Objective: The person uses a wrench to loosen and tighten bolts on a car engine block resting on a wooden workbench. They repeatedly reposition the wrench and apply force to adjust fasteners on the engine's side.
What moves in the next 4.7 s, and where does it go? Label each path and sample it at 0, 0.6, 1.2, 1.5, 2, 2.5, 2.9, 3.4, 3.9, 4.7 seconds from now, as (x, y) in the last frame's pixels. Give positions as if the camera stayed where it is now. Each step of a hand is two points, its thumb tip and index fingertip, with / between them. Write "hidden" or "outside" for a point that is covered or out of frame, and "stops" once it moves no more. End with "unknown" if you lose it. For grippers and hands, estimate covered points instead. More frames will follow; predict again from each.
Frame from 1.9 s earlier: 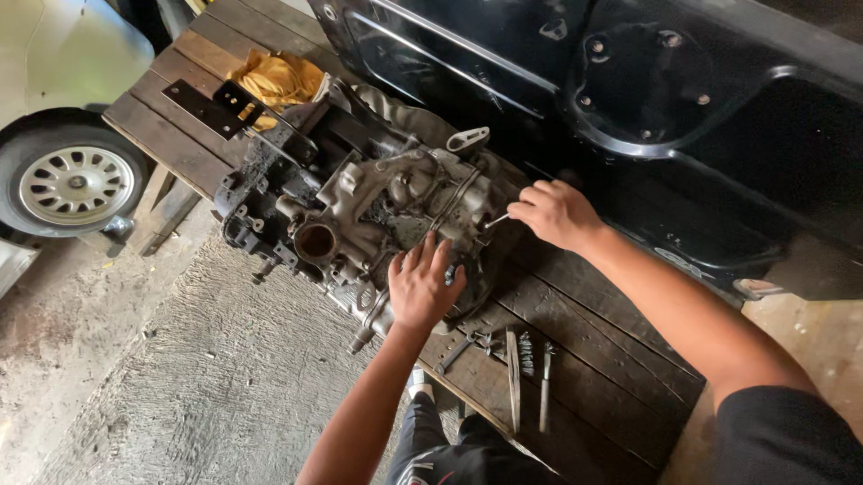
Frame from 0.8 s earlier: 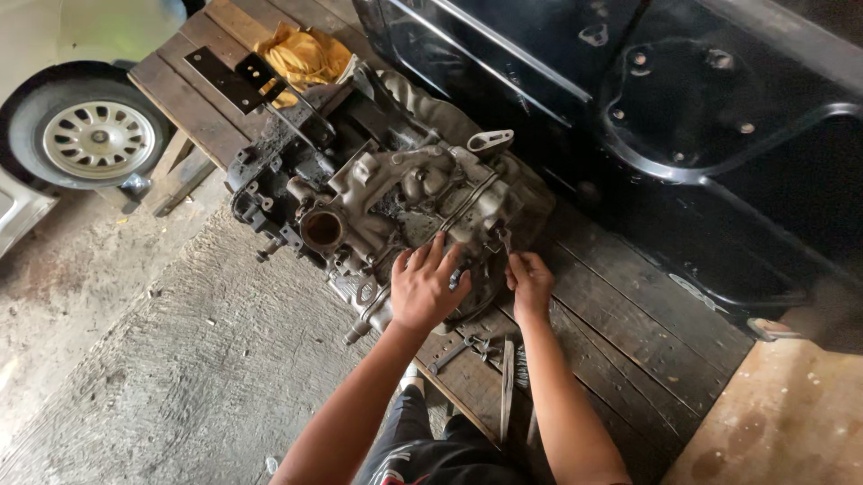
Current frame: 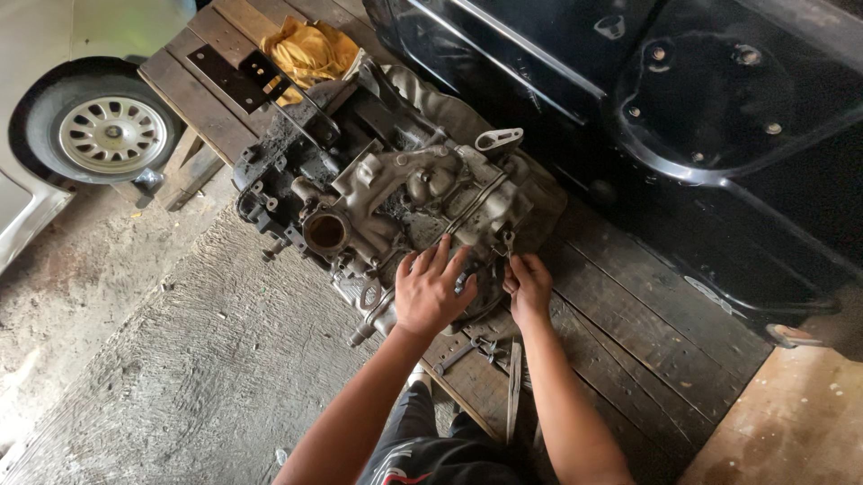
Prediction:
small silver wrench: (511, 253) (510, 249) (520, 245) (525, 236) (535, 231) (526, 244) (515, 247) (515, 239) (523, 239) (537, 241)
right hand: (516, 258)/(515, 262) (512, 257)/(509, 263) (521, 249)/(522, 249) (524, 241)/(527, 239) (548, 232)/(553, 224) (533, 252)/(531, 250) (519, 253)/(517, 255) (518, 243)/(519, 250) (525, 241)/(527, 239) (543, 252)/(544, 249)

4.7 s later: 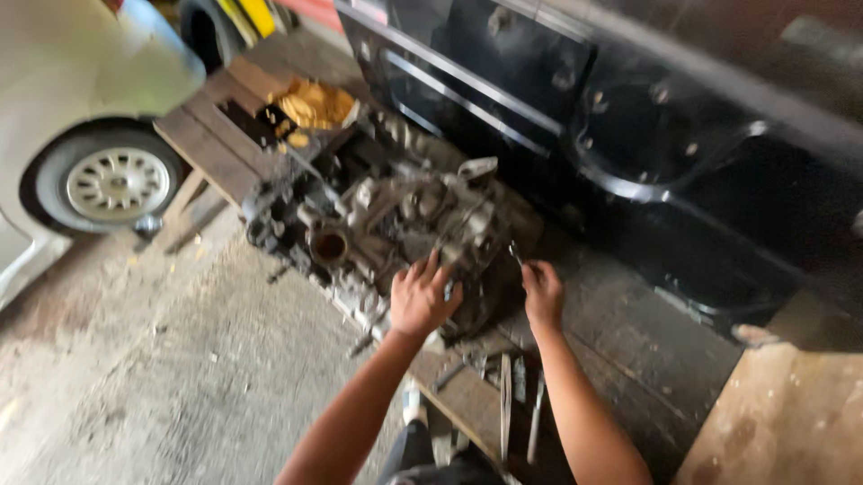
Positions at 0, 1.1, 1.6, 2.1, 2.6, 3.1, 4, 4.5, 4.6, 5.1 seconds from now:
small silver wrench: (519, 260) (496, 261) (522, 247) (509, 270) (500, 268) (506, 264) (525, 253) (507, 267) (504, 269) (500, 267)
left hand: (458, 285)/(449, 264) (458, 283)/(449, 267) (463, 284)/(448, 253) (469, 287)/(450, 240) stops
right hand: (525, 270)/(527, 268) (498, 264)/(499, 264) (525, 249)/(536, 241) (514, 279)/(514, 276) (503, 274)/(504, 275) (507, 266)/(509, 266) (532, 258)/(535, 257) (512, 272)/(512, 277) (510, 274)/(511, 277) (504, 273)/(503, 277)

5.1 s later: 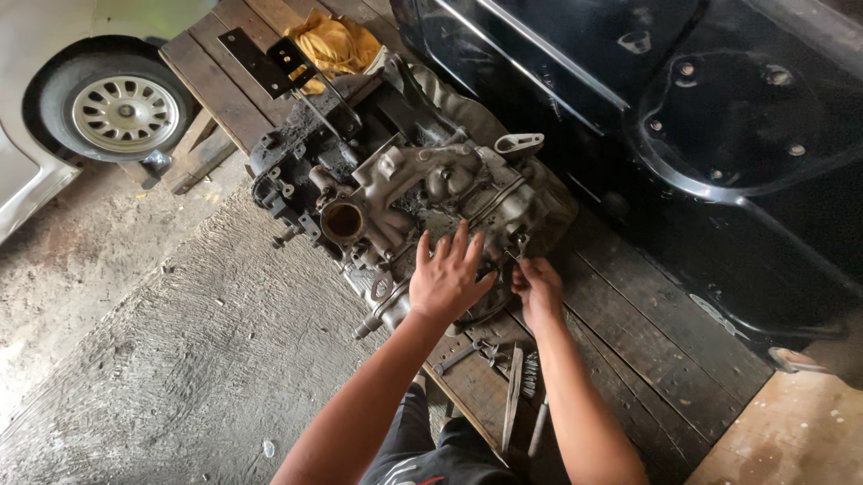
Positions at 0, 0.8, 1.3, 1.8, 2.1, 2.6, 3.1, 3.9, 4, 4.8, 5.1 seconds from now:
small silver wrench: (522, 253) (540, 237) (594, 227) (530, 251) (524, 252) (523, 250) (541, 233) (536, 252) (528, 251) (534, 247) (542, 243)
right hand: (526, 260)/(524, 264) (551, 237)/(562, 233) (596, 237)/(599, 237) (537, 259)/(536, 258) (528, 260)/(529, 259) (524, 258)/(526, 258) (554, 237)/(559, 232) (540, 265)/(539, 266) (533, 264)/(533, 267) (533, 251)/(537, 250) (555, 246)/(560, 241)

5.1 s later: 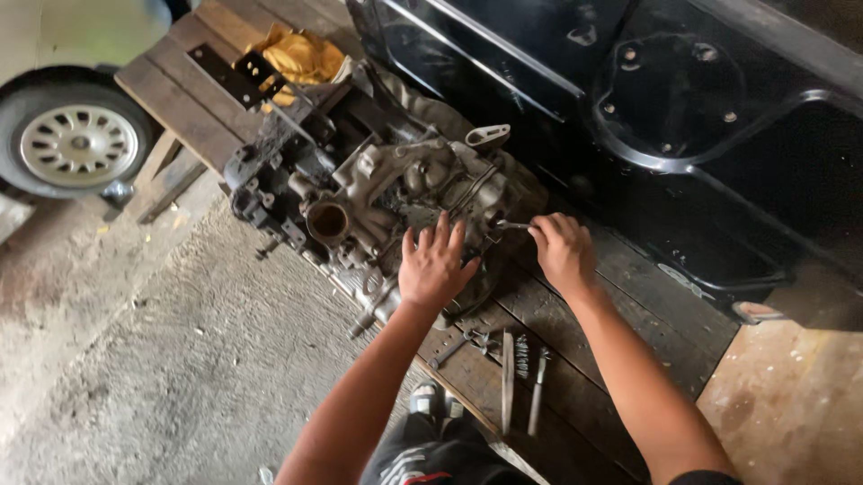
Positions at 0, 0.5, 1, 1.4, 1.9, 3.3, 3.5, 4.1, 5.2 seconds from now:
small silver wrench: (520, 226) (531, 244) (516, 239) (512, 237) (525, 222) (510, 236) (509, 238) (524, 234) (524, 241)
right hand: (533, 228)/(538, 222) (536, 254)/(535, 253) (521, 249)/(521, 249) (515, 246)/(514, 247) (539, 226)/(544, 220) (514, 245)/(512, 245) (513, 246)/(513, 248) (522, 239)/(525, 233) (530, 245)/(527, 247)

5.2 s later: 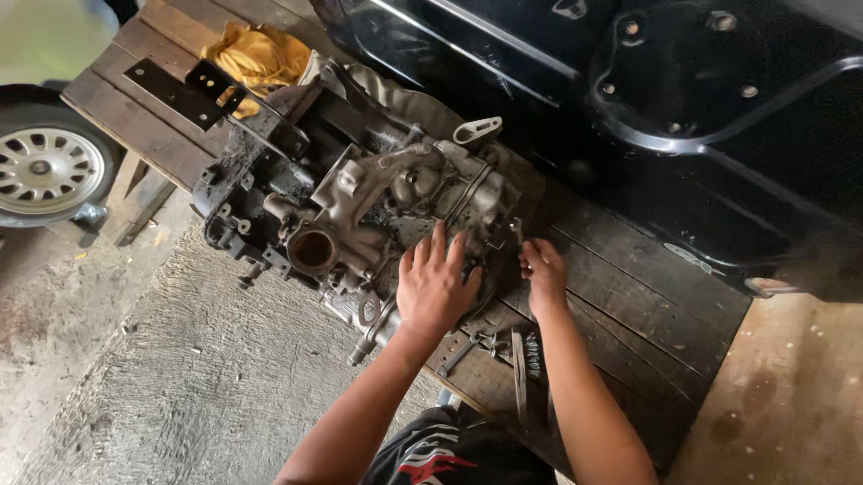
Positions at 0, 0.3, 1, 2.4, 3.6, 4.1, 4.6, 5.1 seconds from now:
small silver wrench: (520, 240) (506, 240) (510, 233) (503, 239) (504, 240) (499, 238) stops
right hand: (527, 244)/(524, 245) (512, 247)/(511, 248) (511, 238)/(513, 235) (507, 248)/(506, 250) (511, 243)/(513, 246) (505, 245)/(502, 249) stops

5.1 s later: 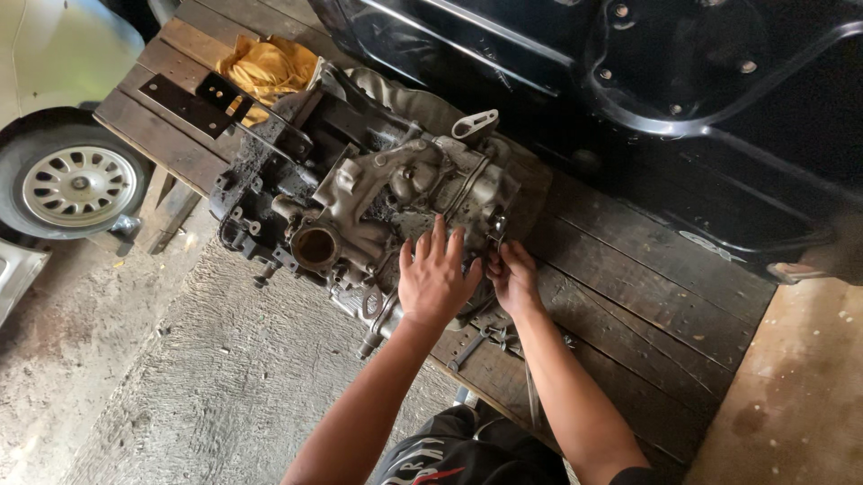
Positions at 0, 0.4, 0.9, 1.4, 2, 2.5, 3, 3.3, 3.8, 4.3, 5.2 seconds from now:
small silver wrench: (500, 237) (500, 235) (503, 231) (526, 215) (530, 237) (521, 235) (513, 239) (510, 240) (515, 241) (521, 219) (510, 262)
left hand: (477, 261)/(456, 224) (476, 263)/(455, 224) (478, 264)/(457, 226) (479, 264)/(460, 228) (477, 265)/(460, 228) (479, 264)/(461, 227) (475, 262)/(454, 225) (478, 266)/(458, 233) (483, 274)/(468, 222) (478, 288)/(461, 223) (472, 279)/(461, 221)
right hand: (506, 245)/(505, 248) (504, 243)/(502, 248) (509, 237)/(510, 245) (538, 216)/(546, 211) (539, 247)/(536, 253) (532, 245)/(529, 255) (521, 241)/(518, 256) (517, 244)/(514, 258) (522, 250)/(521, 256) (531, 221)/(540, 211) (518, 267)/(516, 277)

